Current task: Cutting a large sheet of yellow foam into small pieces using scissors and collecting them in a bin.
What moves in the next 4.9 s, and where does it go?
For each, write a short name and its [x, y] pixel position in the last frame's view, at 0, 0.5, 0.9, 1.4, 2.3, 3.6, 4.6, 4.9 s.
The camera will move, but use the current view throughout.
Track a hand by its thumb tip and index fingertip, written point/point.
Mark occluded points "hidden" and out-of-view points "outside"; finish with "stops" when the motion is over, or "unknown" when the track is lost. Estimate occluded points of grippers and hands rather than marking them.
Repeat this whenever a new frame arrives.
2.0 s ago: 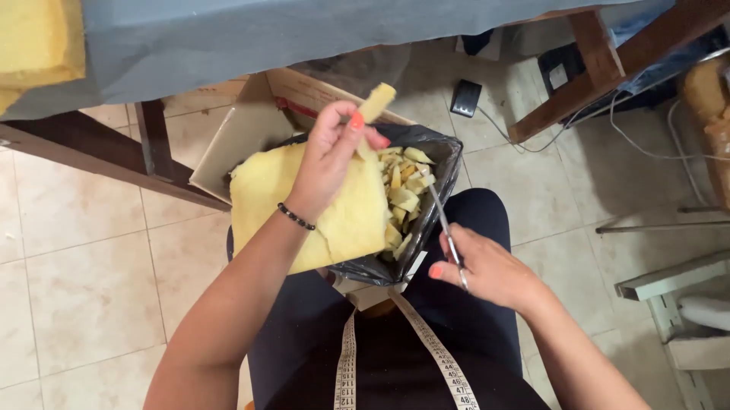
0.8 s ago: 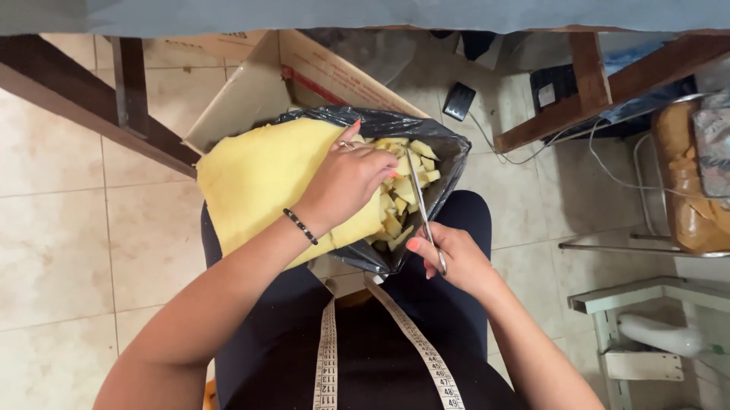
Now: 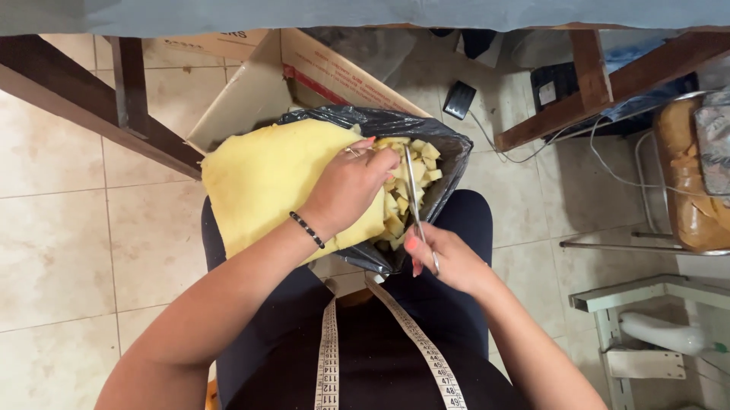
large yellow foam sheet: [290, 191] [290, 191] [290, 191] [296, 201] [312, 219] [300, 213] [310, 211] [303, 195]
metal scissors: [417, 216] [417, 225] [418, 218] [420, 226] [401, 237] [400, 230] [396, 236] [431, 232]
left hand: [395, 172]/[390, 163] [392, 175]/[387, 160] [391, 178]/[383, 163] [361, 139]/[324, 125] [367, 152]/[341, 160] [354, 147]/[347, 147] [366, 148]/[391, 109] [349, 116]/[383, 69]
right hand: [406, 238]/[408, 253] [409, 249]/[412, 266] [402, 246]/[416, 256] [400, 258]/[428, 258] [382, 276]/[400, 268] [386, 269]/[407, 272] [377, 265]/[396, 274] [434, 268]/[419, 273]

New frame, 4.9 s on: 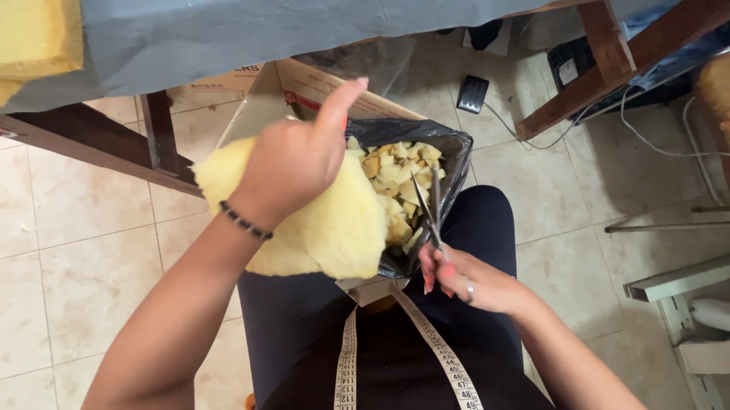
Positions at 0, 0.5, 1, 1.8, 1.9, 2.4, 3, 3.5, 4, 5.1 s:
large yellow foam sheet: [299, 210] [352, 174] [338, 228] [295, 234] [294, 233] [277, 225] [282, 231] [274, 238] [275, 231] [282, 234]
metal scissors: [436, 232] [456, 194] [421, 165] [396, 237] [396, 238] [405, 248] [398, 244] [403, 242] [399, 251] [407, 245]
left hand: [334, 131]/[358, 83] [423, 299]/[427, 270] [286, 232]/[297, 215] [254, 284]/[247, 247] [251, 282]/[242, 244] [239, 280]/[224, 240] [257, 272]/[234, 247] [250, 278]/[229, 254] [245, 285]/[234, 243] [241, 286]/[233, 239]
right hand: [439, 267]/[431, 274] [419, 212]/[404, 207] [398, 213]/[384, 194] [385, 281]/[410, 277] [381, 278]/[413, 277] [404, 294]/[413, 291] [388, 271]/[398, 289] [401, 262]/[406, 287] [415, 266]/[412, 302] [399, 287]/[426, 285]

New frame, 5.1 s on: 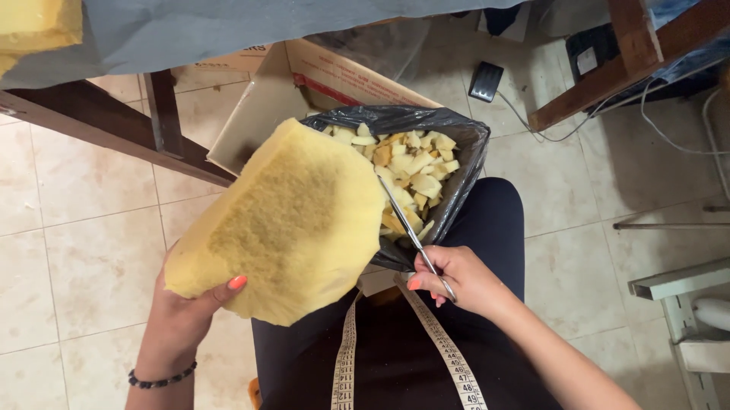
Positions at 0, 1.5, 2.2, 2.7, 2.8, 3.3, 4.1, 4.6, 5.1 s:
large yellow foam sheet: [287, 225] [311, 230] [303, 239] [284, 249] [292, 258] [307, 242] [305, 236] [316, 247] [320, 234]
metal scissors: [415, 239] [413, 237] [414, 225] [431, 224] [424, 227] [430, 216] [438, 211] [428, 206] [424, 207]
left hand: [244, 278]/[236, 229] [262, 258]/[262, 223] [260, 255]/[260, 223] [255, 248]/[261, 208] [256, 254]/[263, 209] [271, 247]/[270, 198] [265, 235]/[267, 198] [275, 211]/[282, 203] [274, 195]/[278, 189]
right hand: [405, 282]/[433, 280] [393, 275]/[422, 280] [395, 266]/[426, 260] [415, 275]/[438, 251] [402, 279]/[435, 246] [419, 255]/[437, 258] [427, 257]/[449, 251] [409, 262]/[443, 215] [410, 254]/[439, 234]

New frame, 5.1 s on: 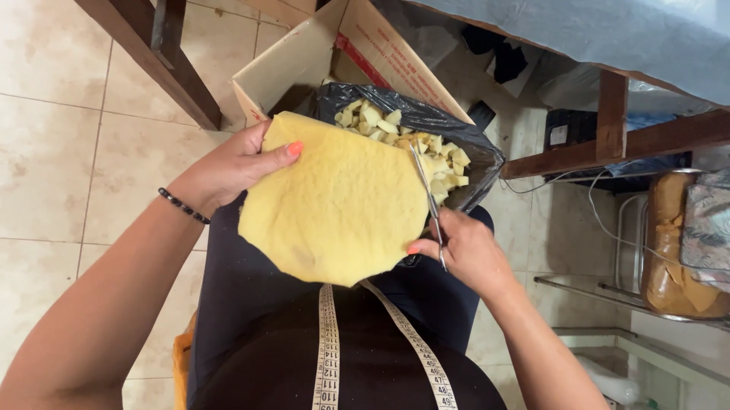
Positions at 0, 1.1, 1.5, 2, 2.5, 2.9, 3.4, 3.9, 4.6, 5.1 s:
large yellow foam sheet: [335, 200] [375, 190] [331, 195] [324, 185] [343, 198] [342, 204] [340, 206] [338, 202] [333, 195] [322, 192]
metal scissors: [432, 207] [466, 215] [430, 218] [438, 254] [431, 240] [419, 232] [425, 229] [425, 231] [413, 234] [427, 245]
left hand: [306, 144]/[306, 140] [272, 217]/[339, 235] [283, 203]/[267, 167] [279, 184]/[268, 151] [306, 188]/[284, 169] [308, 193]/[285, 177] [306, 200]/[281, 185] [301, 189]/[277, 177] [299, 180]/[275, 177] [284, 178]/[263, 174]
right hand: [407, 247]/[436, 237] [435, 236]/[428, 248] [387, 261]/[395, 232] [459, 303]/[429, 300] [412, 285]/[431, 266] [402, 264]/[423, 268] [400, 277]/[430, 257] [409, 267]/[428, 271] [391, 269]/[417, 270] [412, 291]/[420, 271]

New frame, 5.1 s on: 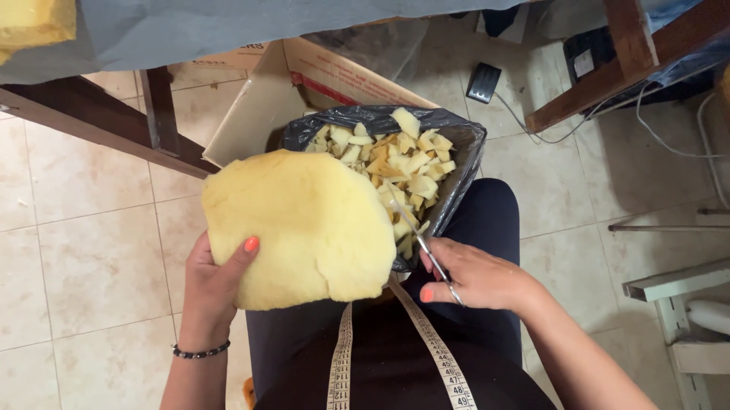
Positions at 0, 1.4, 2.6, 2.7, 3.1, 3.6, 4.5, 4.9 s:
large yellow foam sheet: [299, 229] [314, 227] [328, 228] [326, 231] [332, 238] [321, 232] [326, 233] [328, 233]
metal scissors: [423, 244] [418, 235] [418, 225] [420, 227] [417, 218] [424, 228] [416, 229] [413, 216]
left hand: [257, 229]/[242, 230] [276, 229]/[259, 230] [302, 223]/[283, 209] [301, 223]/[281, 209] [310, 237]/[288, 204] [297, 231]/[274, 198] [305, 222]/[290, 196] [308, 226]/[294, 196]
right hand: [415, 296]/[429, 270] [401, 271]/[427, 268] [409, 264]/[430, 263] [411, 268]/[432, 264] [401, 259]/[432, 248] [411, 285]/[441, 249] [412, 274]/[426, 264] [403, 256]/[426, 252]

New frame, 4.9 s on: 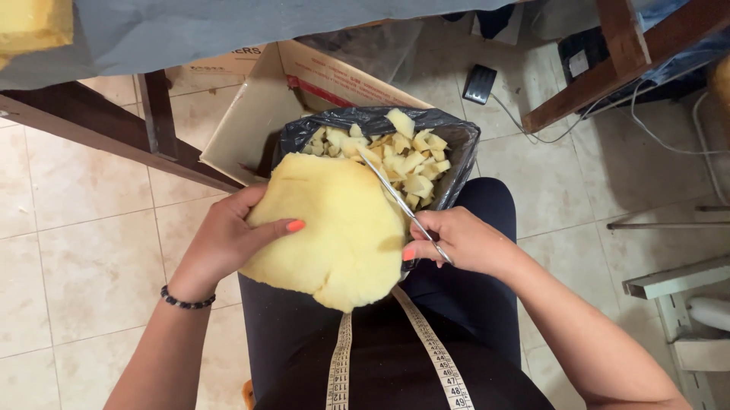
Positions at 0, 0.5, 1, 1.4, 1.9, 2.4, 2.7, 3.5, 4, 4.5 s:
large yellow foam sheet: [325, 230] [283, 194] [289, 175] [292, 223] [268, 238] [282, 248] [277, 248] [282, 259] [282, 251] [278, 252]
metal scissors: [409, 213] [432, 218] [439, 218] [425, 224] [415, 219] [421, 224] [412, 225] [425, 229] [417, 231] [422, 251]
left hand: [305, 223]/[291, 194] [253, 198]/[226, 183] [253, 197]/[235, 182] [282, 261]/[273, 221] [264, 279]/[256, 226] [265, 294]/[267, 239] [270, 287]/[273, 242] [265, 291]/[277, 262] [265, 282]/[274, 247] [256, 291]/[265, 234]
right hand: [400, 252]/[423, 248] [428, 251]/[447, 264] [432, 276]/[439, 254] [396, 272]/[421, 246] [403, 264]/[423, 267] [401, 278]/[433, 251] [399, 275]/[424, 272] [409, 293]/[446, 251] [409, 274]/[428, 278] [414, 305]/[433, 273]

